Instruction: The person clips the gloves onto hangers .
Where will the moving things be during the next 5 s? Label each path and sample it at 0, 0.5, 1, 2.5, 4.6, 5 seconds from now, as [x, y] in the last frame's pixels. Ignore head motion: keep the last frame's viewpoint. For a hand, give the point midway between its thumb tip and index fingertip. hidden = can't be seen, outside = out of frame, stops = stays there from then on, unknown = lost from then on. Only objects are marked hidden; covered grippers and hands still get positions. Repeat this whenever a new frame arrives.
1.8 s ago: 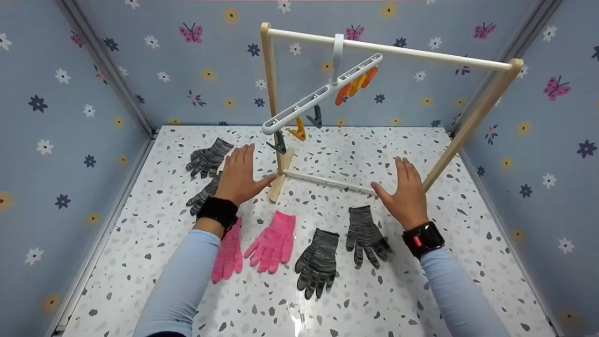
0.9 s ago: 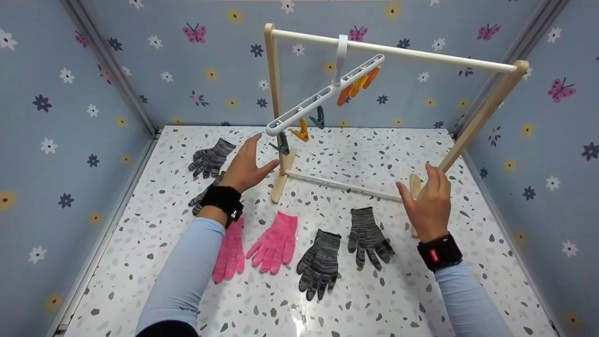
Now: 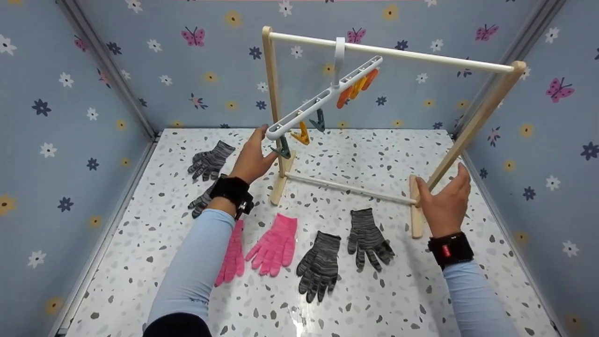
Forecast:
wooden drying rack with white bars: [390, 52] [390, 52] [390, 53] [386, 53] [349, 54] [348, 54]
white hanger with colored clips: [328, 93] [328, 93] [328, 93] [328, 95] [297, 102] [297, 102]
left hand: [267, 134] [269, 126] [269, 124] [273, 131] [248, 145] [244, 138]
right hand: [431, 167] [437, 160] [437, 157] [432, 162] [406, 151] [406, 150]

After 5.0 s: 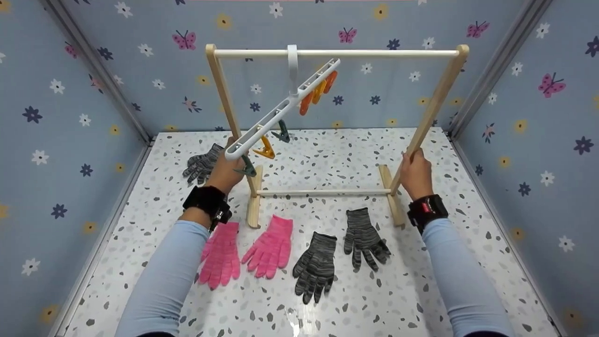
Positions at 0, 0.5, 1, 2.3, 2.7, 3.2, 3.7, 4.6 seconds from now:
left hand: [237, 140] [237, 140] [230, 140] [231, 150] [232, 153] [239, 163] [244, 165] [257, 172]

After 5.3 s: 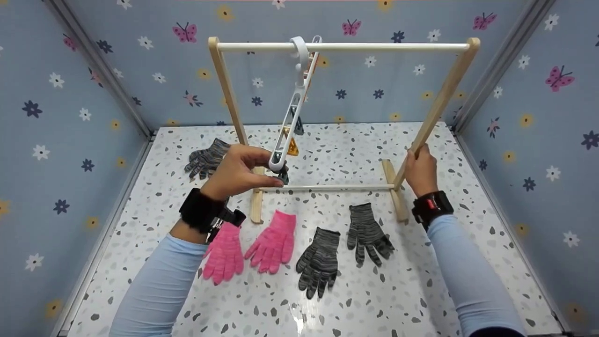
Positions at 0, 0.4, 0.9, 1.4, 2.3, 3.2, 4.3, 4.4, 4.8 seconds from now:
dark gray knit glove: [367, 233] [367, 233] [367, 233] [367, 233] [367, 233] [362, 233] [356, 222] [355, 220] [352, 217]
left hand: [276, 173] [287, 176] [307, 175] [321, 173] [329, 169] [330, 166] [333, 164] stops
right hand: [405, 145] [401, 148] [399, 166] [380, 186] [357, 211] [356, 210] [351, 197] [349, 194] [347, 191]

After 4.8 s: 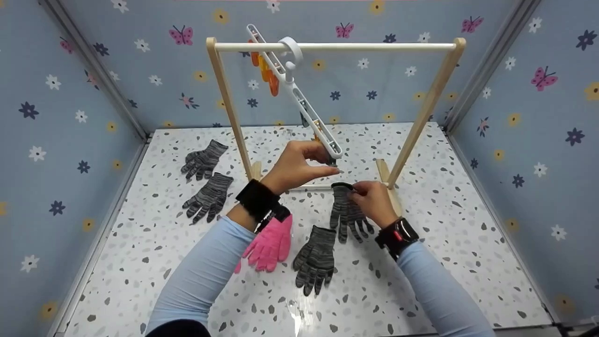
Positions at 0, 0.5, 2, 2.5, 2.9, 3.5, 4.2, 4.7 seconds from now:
dark gray knit glove: [347, 211] [343, 206] [336, 198] [334, 198] stops
right hand: [343, 189] [338, 187] [334, 180] [334, 178] [332, 176] [331, 176] [332, 171] [332, 171]

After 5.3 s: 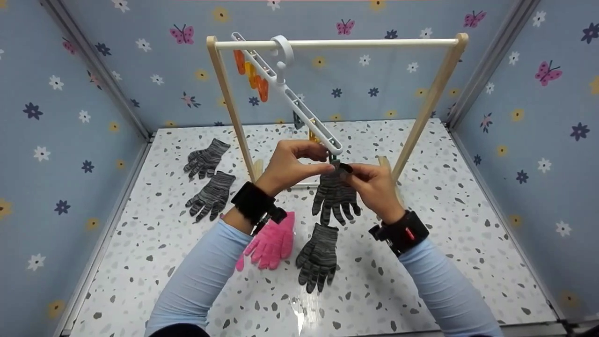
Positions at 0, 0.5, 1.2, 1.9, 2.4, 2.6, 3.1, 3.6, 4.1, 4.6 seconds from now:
dark gray knit glove: [334, 191] [335, 191] [337, 191] [331, 193] [318, 190] [292, 189] stops
left hand: [323, 157] [310, 149] [309, 134] [311, 135] [305, 136] [301, 137] [293, 138] [288, 139] stops
right hand: [334, 168] [335, 169] [336, 170] [332, 172] [332, 177] [333, 180] [332, 192] [328, 204] [324, 216] [322, 229]

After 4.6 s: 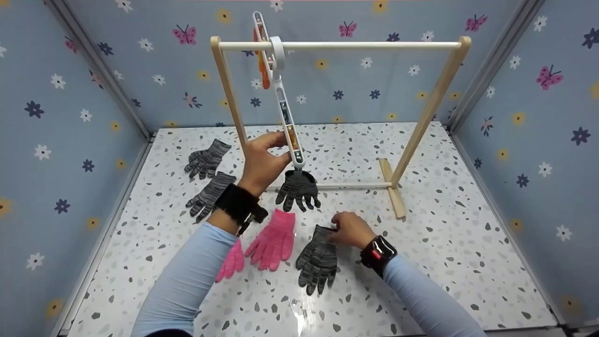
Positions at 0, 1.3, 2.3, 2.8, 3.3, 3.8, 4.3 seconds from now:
dark gray knit glove: [318, 257] [318, 257] [323, 247] [327, 236] [328, 225] [331, 215] [333, 206]
right hand: [323, 230] [319, 236] [325, 226] [327, 215] [328, 207] [330, 197] [331, 191]

